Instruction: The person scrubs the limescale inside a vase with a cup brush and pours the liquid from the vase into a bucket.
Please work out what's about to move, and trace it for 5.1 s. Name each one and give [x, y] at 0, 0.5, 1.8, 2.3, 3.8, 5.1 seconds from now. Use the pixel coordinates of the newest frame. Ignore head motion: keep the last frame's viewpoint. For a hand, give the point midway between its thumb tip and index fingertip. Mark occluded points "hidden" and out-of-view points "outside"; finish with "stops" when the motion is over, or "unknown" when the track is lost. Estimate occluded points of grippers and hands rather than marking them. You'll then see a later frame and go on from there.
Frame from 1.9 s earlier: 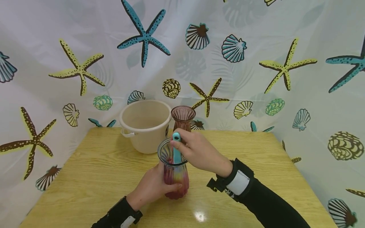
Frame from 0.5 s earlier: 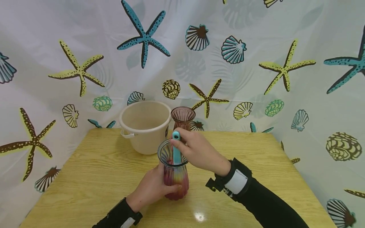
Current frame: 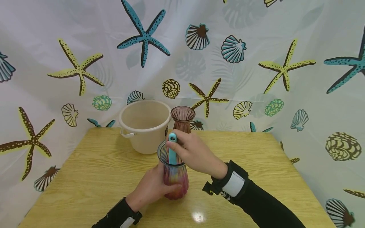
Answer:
pink and blue glass vase: [175, 172] [174, 172] [177, 170] [185, 166] [184, 167] [188, 170]
blue-handled sponge cup brush: [172, 161] [173, 159] [184, 160] [197, 159] [206, 145] [204, 154]
left hand: [177, 166] [177, 166] [182, 162] [189, 164] [187, 164] [191, 167]
right hand: [171, 144] [172, 139] [184, 143] [204, 146] [220, 127] [216, 138]

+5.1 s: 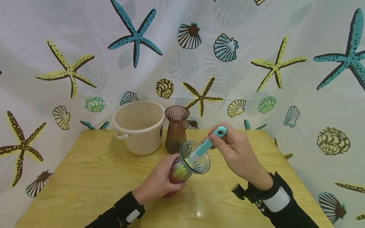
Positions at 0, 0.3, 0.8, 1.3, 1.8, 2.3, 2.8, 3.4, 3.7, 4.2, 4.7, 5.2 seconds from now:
blue-handled sponge cup brush: [197, 154] [196, 156] [188, 164] [193, 158] [191, 159] [186, 162] [198, 152] [182, 165] [184, 164] [201, 151] [187, 161] [188, 162]
right hand: [208, 138] [208, 141] [196, 151] [208, 143] [204, 145] [196, 149] [211, 140] [192, 150] [194, 149] [218, 134] [199, 145] [200, 145]

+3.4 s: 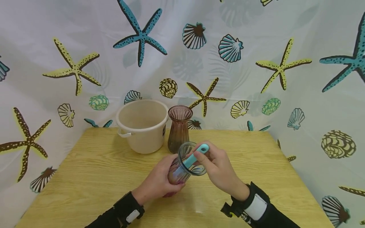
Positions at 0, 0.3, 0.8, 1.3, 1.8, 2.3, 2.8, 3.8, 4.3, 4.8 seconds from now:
blue-handled sponge cup brush: [186, 165] [188, 163] [205, 151] [191, 161] [191, 161] [203, 150] [189, 164] [200, 157] [194, 164] [194, 161]
right hand: [196, 150] [198, 149] [222, 135] [203, 145] [204, 145] [218, 133] [198, 150] [213, 140] [202, 150] [206, 146]

